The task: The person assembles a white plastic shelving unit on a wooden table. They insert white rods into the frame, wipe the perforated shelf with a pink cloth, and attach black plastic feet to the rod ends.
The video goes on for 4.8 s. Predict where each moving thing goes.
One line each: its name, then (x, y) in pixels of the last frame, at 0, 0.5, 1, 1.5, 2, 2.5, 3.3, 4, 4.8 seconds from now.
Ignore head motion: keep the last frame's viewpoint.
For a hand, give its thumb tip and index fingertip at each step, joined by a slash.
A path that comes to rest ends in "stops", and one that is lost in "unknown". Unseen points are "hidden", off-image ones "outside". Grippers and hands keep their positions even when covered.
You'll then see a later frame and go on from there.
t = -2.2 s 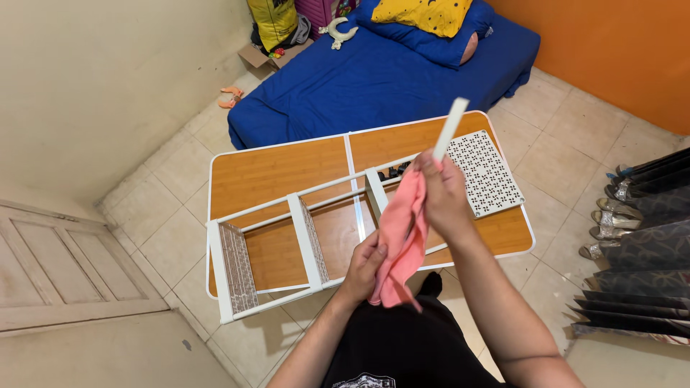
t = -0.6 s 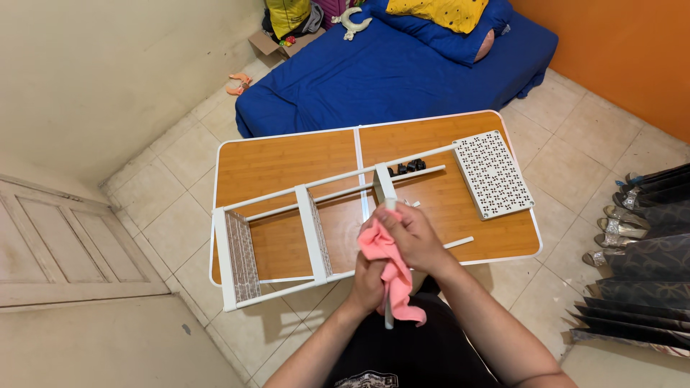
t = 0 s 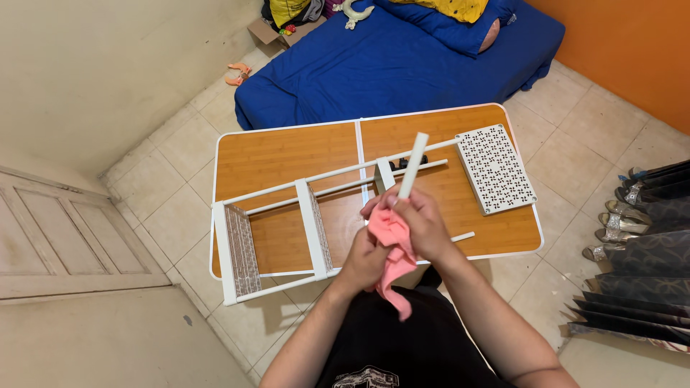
pink cloth: (392, 250) (396, 244) (395, 257) (347, 201) (308, 200) (346, 204) (398, 198) (418, 199) (400, 232)
white plastic rod: (405, 189) (407, 193) (429, 198) (372, 213) (368, 210) (444, 196) (433, 196) (429, 194) (422, 189)
white plastic shelving frame: (313, 226) (313, 226) (313, 226) (313, 226) (313, 226) (313, 226) (313, 226) (313, 226) (291, 235)
left hand: (395, 235)/(404, 232) (399, 231)/(405, 225) (397, 247)/(409, 235) (354, 217)/(361, 206) (299, 184)/(311, 181) (343, 183)/(345, 178) (395, 185)/(394, 184) (396, 191)/(392, 176) (363, 202)/(357, 191)
right hand: (393, 195)/(382, 207) (401, 192)/(382, 200) (445, 174)/(425, 189) (382, 221)/(380, 210) (396, 232)/(390, 222) (449, 215)/(449, 207) (437, 220)/(434, 209) (427, 191)/(416, 184) (414, 232)/(409, 225)

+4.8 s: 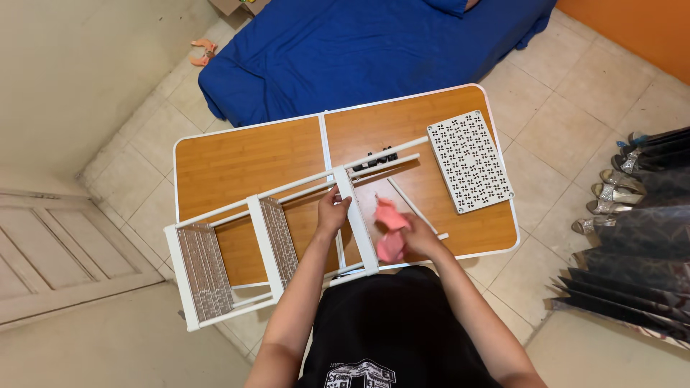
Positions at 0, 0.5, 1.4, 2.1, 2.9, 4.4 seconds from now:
pink cloth: (390, 228) (402, 228) (403, 229) (423, 209) (431, 210) (431, 210)
white plastic rod: (386, 152) (392, 149) (452, 265) (442, 260) (444, 264) (435, 253)
left hand: (350, 198)/(345, 185) (354, 206)/(348, 194) (378, 268)/(376, 258) (380, 265)/(368, 250) (388, 257)/(387, 229) (395, 260)/(382, 249)
right hand: (405, 229)/(400, 219) (415, 226)/(418, 212) (417, 229)/(414, 218) (437, 200)/(443, 188) (394, 250)/(394, 242) (399, 233)/(412, 242)

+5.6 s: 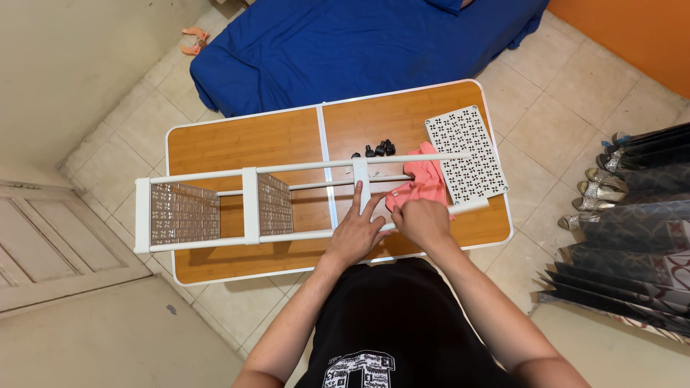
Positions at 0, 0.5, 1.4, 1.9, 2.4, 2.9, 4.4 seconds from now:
white plastic rod: (436, 214) (436, 224) (428, 218) (430, 218) (430, 218) (434, 218) (436, 240)
left hand: (389, 235)/(378, 228) (388, 235)/(375, 229) (389, 234)/(375, 228) (393, 236)/(378, 225) (392, 239)/(386, 213) (379, 235)/(386, 209) (374, 228)/(383, 190)
right hand: (394, 207)/(406, 210) (397, 210)/(410, 224) (393, 205)/(407, 220) (395, 207)/(407, 221) (394, 207)/(406, 221) (392, 203)/(405, 210) (398, 215)/(409, 234)

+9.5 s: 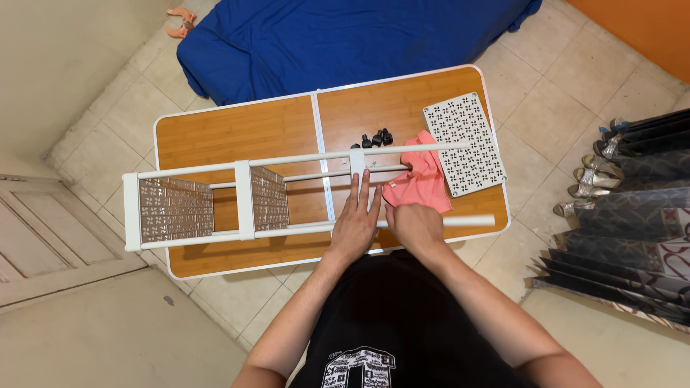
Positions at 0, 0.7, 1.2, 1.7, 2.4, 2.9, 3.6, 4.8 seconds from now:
pink cloth: (420, 179) (420, 179) (420, 179) (420, 179) (420, 179) (420, 179) (420, 179) (435, 193)
white plastic rod: (436, 222) (432, 204) (436, 211) (440, 220) (433, 222) (435, 218) (377, 208) (398, 183)
left hand: (371, 224)/(378, 185) (376, 222)/(377, 207) (384, 227)/(375, 217) (384, 230)/(378, 219) (387, 230)/(389, 218) (388, 227)/(387, 215) (383, 198)/(388, 194) (400, 200)/(410, 191)
right hand: (388, 208)/(402, 222) (386, 198)/(402, 212) (390, 204)/(405, 217) (392, 207)/(405, 222) (394, 208)/(405, 222) (392, 206)/(402, 216) (391, 219)/(383, 208) (453, 184)/(439, 179)

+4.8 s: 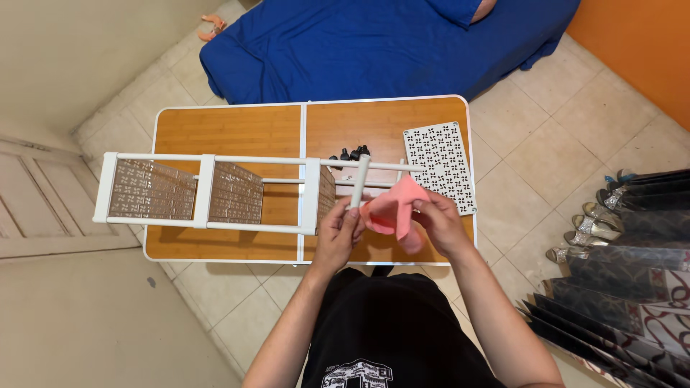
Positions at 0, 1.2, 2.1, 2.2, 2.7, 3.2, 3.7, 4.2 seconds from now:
pink cloth: (399, 210) (266, 251) (226, 296) (223, 306) (245, 310) (223, 310) (221, 312) (227, 317)
white plastic rod: (357, 194) (276, 271) (216, 266) (212, 274) (188, 282) (216, 279) (216, 288) (197, 287)
left hand: (355, 210)/(367, 203) (271, 280)/(282, 298) (214, 281)/(204, 269) (216, 279)/(212, 266) (111, 275)/(120, 261) (206, 282)/(209, 270) (220, 296)/(212, 286) (152, 283)/(145, 276)
right hand: (419, 204)/(407, 197) (301, 222)/(291, 205) (240, 273)/(234, 257) (233, 287)/(230, 272) (247, 301)/(259, 304) (228, 290)/(232, 287) (228, 291)/(230, 296) (227, 302)/(233, 305)

